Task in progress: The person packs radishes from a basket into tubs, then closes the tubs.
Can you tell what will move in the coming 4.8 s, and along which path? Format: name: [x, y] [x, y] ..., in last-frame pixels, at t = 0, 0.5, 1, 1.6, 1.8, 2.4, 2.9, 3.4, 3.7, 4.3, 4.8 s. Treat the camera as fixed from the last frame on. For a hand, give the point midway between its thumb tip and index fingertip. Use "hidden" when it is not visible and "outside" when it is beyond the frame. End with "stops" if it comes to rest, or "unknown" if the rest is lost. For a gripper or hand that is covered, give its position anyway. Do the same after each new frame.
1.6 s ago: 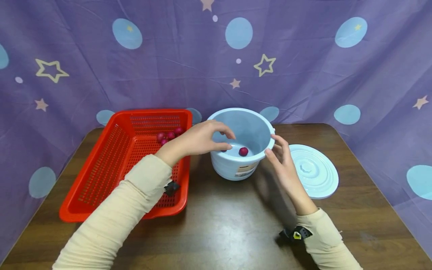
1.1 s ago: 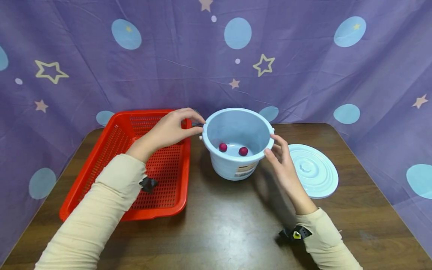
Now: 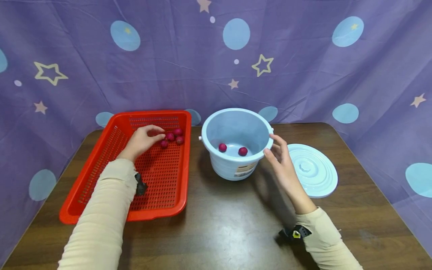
red radish: [164, 143] [164, 143] [165, 143] [165, 141] [167, 139] [172, 134] [176, 129] [189, 128] [200, 130] [216, 134] [224, 142]
left hand: [159, 134] [158, 141] [161, 142] [162, 142] [164, 139] [168, 133] [173, 129] [186, 129] [196, 131] [212, 137] [220, 145]

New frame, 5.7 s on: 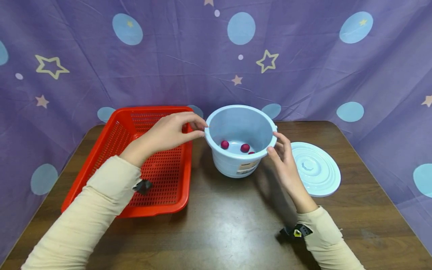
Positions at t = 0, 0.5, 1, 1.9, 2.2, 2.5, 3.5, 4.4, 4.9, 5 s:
red radish: hidden hidden hidden [163, 134] [162, 134] [163, 134] [173, 116] [196, 115] [211, 121] [215, 123]
left hand: [200, 132] [178, 129] [163, 130] [161, 135] [160, 134] [162, 134] [171, 117] [194, 117] [209, 124] [212, 126]

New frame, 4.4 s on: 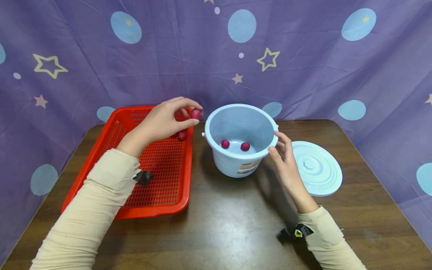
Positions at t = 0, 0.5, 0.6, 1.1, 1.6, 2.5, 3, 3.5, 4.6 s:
red radish: [196, 115] [212, 121] [215, 123] [222, 129] hidden hidden hidden hidden hidden
left hand: [195, 116] [210, 124] [212, 125] [219, 131] [218, 133] [188, 116] [173, 118] [168, 125] [175, 126]

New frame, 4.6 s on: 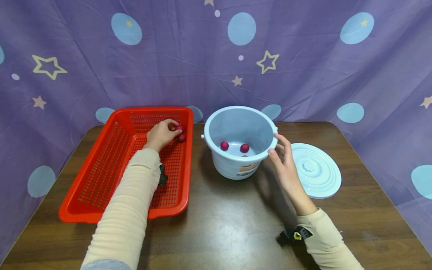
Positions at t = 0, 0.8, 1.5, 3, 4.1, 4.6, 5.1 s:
red radish: [180, 128] [181, 122] [188, 117] [234, 134] hidden hidden hidden
left hand: [174, 128] [177, 122] [184, 117] [229, 135] [221, 131] [193, 124] [181, 125]

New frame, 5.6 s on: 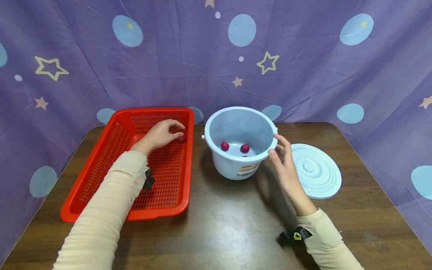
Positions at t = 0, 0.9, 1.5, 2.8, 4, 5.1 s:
red radish: [182, 139] [182, 138] [181, 138] [179, 129] [211, 129] hidden
left hand: [178, 132] [178, 139] [177, 138] [175, 130] [207, 129] [197, 122]

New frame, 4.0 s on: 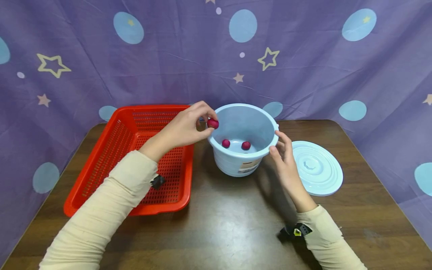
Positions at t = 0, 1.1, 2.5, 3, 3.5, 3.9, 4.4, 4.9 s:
red radish: hidden hidden [172, 131] [171, 133] [174, 129] [178, 126] [187, 122] [208, 122]
left hand: [209, 125] [198, 118] [170, 130] [169, 133] [173, 130] [176, 127] [185, 123] [206, 123]

